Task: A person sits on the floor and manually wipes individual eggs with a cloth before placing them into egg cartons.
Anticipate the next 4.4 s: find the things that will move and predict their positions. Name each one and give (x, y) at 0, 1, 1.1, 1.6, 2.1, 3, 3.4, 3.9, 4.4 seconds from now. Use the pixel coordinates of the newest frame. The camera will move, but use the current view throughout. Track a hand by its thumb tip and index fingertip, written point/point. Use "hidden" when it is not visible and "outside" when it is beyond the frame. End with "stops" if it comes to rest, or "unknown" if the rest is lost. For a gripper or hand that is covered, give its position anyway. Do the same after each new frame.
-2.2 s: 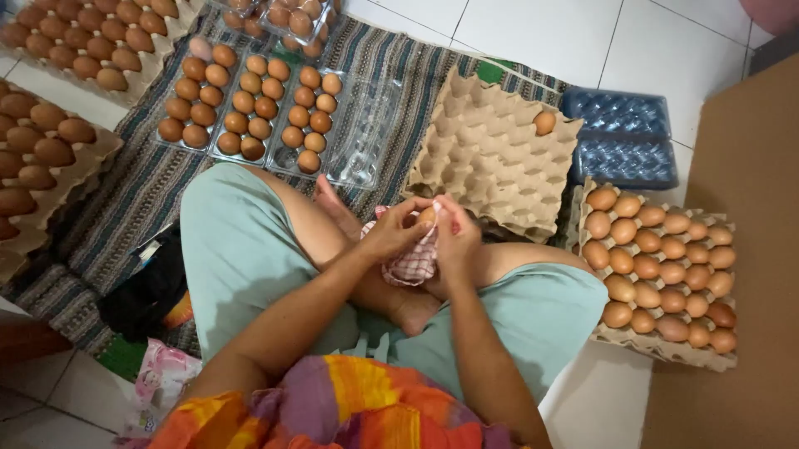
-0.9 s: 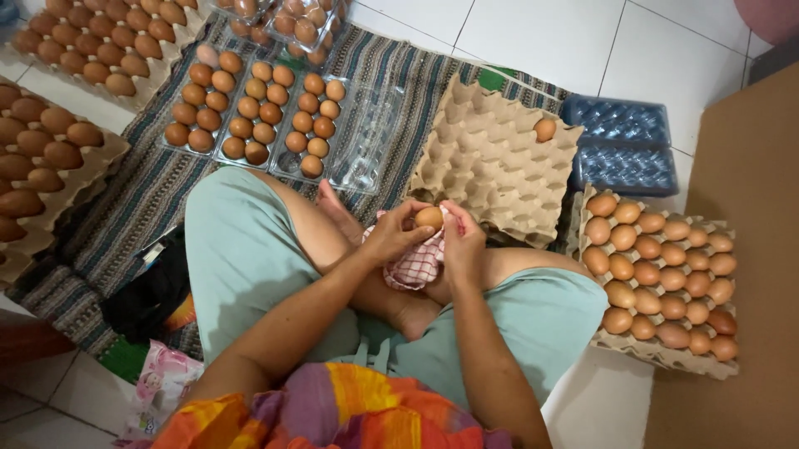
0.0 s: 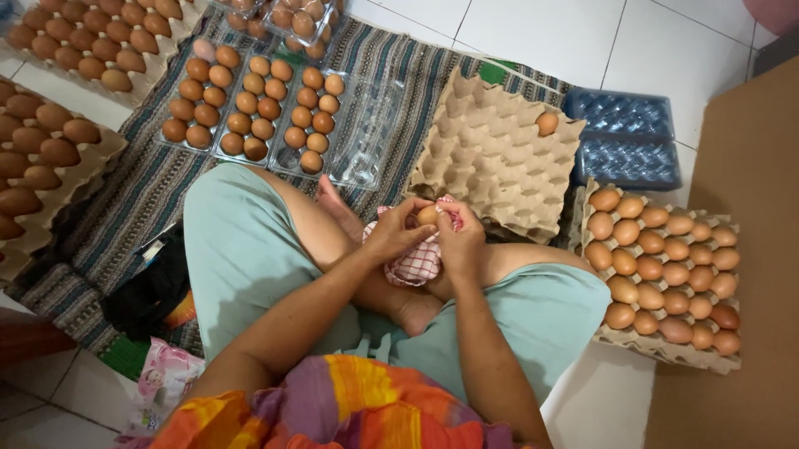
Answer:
left hand: (434, 230)/(433, 201) (434, 227)/(435, 198) (431, 217)/(437, 198) (433, 225)/(428, 187) (426, 204)/(434, 194) stops
right hand: (442, 213)/(439, 203) (451, 207)/(445, 195) (452, 210)/(447, 196) (443, 208)/(440, 193) (436, 206)/(430, 192) (416, 220)/(407, 207) (421, 216)/(412, 204) (432, 210)/(425, 196) (440, 205)/(431, 193)

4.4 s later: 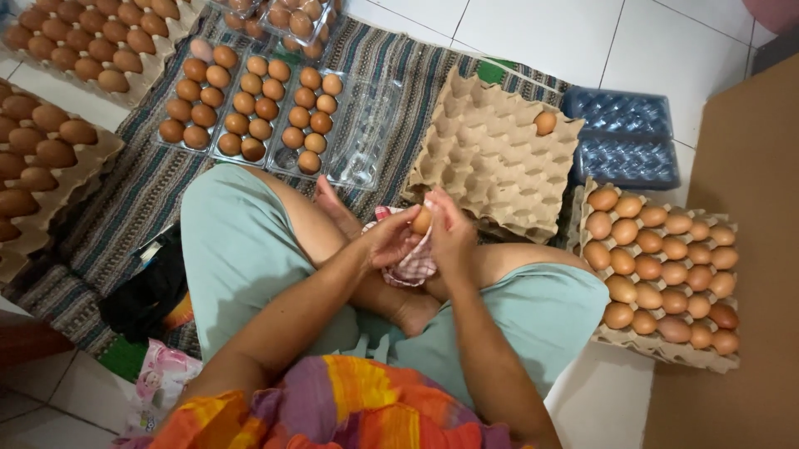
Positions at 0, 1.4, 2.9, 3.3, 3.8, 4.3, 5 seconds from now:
left hand: (420, 206)/(429, 216) (418, 204)/(430, 213) (419, 209)/(429, 202) (419, 204)/(435, 197) (418, 204)/(433, 213) (418, 207)/(431, 215) (420, 212)/(426, 209)
right hand: (436, 206)/(427, 195) (434, 206)/(426, 197) (410, 224)/(403, 212) (422, 215)/(417, 203) (434, 207)/(426, 197) (437, 206)/(427, 195) (445, 209)/(441, 197)

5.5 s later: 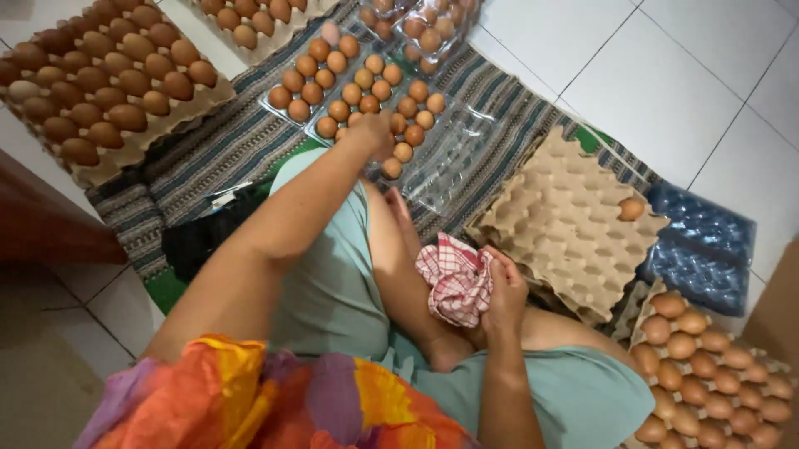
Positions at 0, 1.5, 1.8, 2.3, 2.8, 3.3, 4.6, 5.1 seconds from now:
red and white checkered cloth: (456, 281) (442, 275) (438, 264) stops
stack of bluish plastic egg cartons: (699, 247) (699, 247) (716, 249) (705, 249) (715, 250) (793, 231) (573, 243) (573, 262)
left hand: (394, 140)/(384, 127) (532, 314)/(544, 283) (554, 345)/(562, 306) (558, 338)/(566, 300) (558, 340)/(563, 301) (547, 339)/(554, 300) (612, 319)/(587, 207) (610, 330)/(601, 221)
right hand: (494, 260)/(491, 248) (581, 277)/(579, 253) (694, 249)/(682, 240) (662, 261)/(672, 253) (694, 261)/(690, 256) outside (563, 349)/(576, 313) (588, 344)/(575, 329)

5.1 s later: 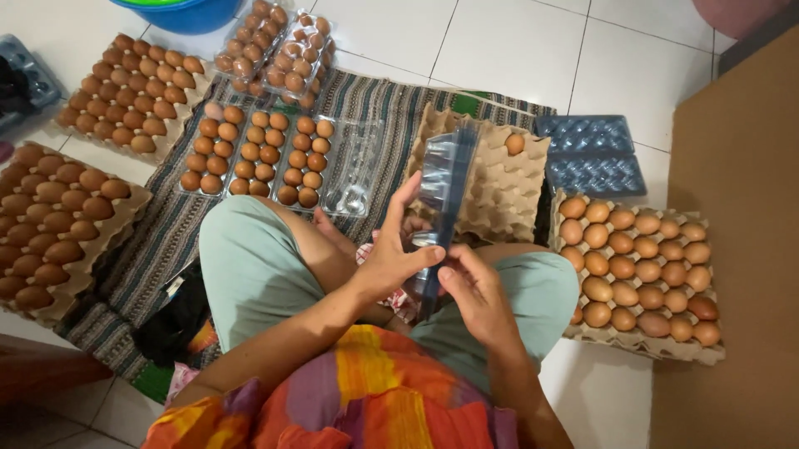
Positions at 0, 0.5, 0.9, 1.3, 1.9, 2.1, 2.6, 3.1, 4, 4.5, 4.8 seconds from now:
stack of bluish plastic egg cartons: (443, 210) (442, 217) (456, 222) (450, 223) (441, 215) (453, 220) (459, 219) (451, 215) (424, 202) (402, 187) (423, 177)
clear plastic egg carton: hidden hidden hidden hidden hidden hidden hidden (480, 225) (434, 215) (421, 182) (386, 111)
left hand: (446, 248)/(415, 171) (449, 270)/(417, 177) (453, 281)/(424, 183) (447, 276)/(420, 186) (426, 253)/(460, 216) (449, 275)/(463, 237) (456, 274)/(472, 235) (436, 260)/(461, 249) (361, 227)/(380, 232) (335, 189)/(336, 183) (347, 169)/(343, 166)
right hand: (443, 266)/(435, 259) (452, 265)/(447, 260) (465, 256)/(470, 246) (462, 258)/(469, 241) (471, 257)/(481, 227) (466, 259)/(473, 233) (466, 266)/(478, 236) (460, 268)/(482, 232) (513, 174)/(494, 185) (482, 207)/(486, 198) (524, 215)/(501, 200)

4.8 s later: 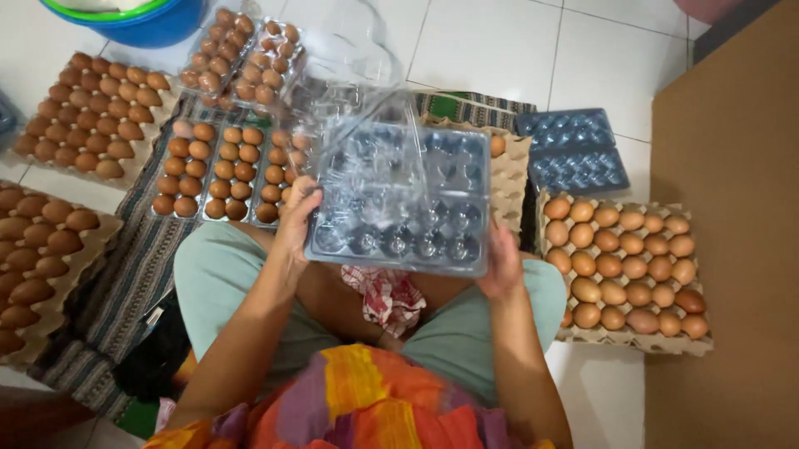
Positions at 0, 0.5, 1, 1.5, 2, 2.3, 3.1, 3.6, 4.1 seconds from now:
stack of bluish plastic egg cartons: (399, 196) (477, 163) (608, 111) (591, 139) (582, 155) stops
clear plastic egg carton: (356, 131) (453, 114) (497, 137) (441, 151) (438, 166) (404, 171) (340, 171) (325, 172) (342, 156)
left hand: (319, 193)/(316, 190) (397, 175)/(393, 170) (422, 155)/(418, 153) (375, 187)/(372, 183) (377, 193)/(374, 189) (366, 191)/(360, 188) (240, 213)/(272, 197) (271, 165)/(224, 115) (293, 202)/(297, 197)
right hand: (503, 229)/(480, 214) (481, 209)/(501, 212) (627, 141)/(640, 143) (609, 156)/(631, 165) (618, 175)/(620, 177) (549, 146)/(549, 133) (394, 206)/(399, 177) (382, 147)/(372, 149) (346, 112)/(361, 71)

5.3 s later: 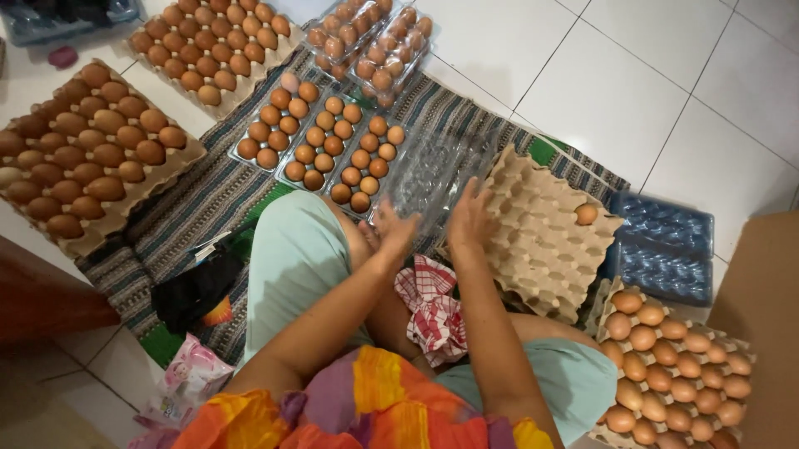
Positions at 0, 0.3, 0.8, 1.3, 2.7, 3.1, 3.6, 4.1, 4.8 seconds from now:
cardboard egg tray: (537, 233) (537, 233) (537, 233) (537, 233) (626, 177) (613, 117) (592, 105) (588, 112) (588, 112)
brown egg: (586, 215) (586, 215) (586, 215) (586, 215) (696, 173) (655, 148) (616, 140) (616, 147) (616, 147)
left hand: (417, 218)/(383, 201) (430, 239)/(397, 210) (407, 239)/(399, 227) (404, 230)/(400, 221) (406, 245)/(414, 213) (413, 246)/(421, 207) (413, 247)/(423, 206) (415, 243)/(418, 207) (405, 242)/(413, 215)
right hand: (465, 216)/(477, 180) (460, 224)/(472, 187) (436, 234)/(453, 205) (490, 245)/(527, 220) (665, 212)/(668, 220) (626, 152)/(620, 163) (580, 135)/(569, 140) (483, 214)/(487, 207) (472, 222)/(474, 212)

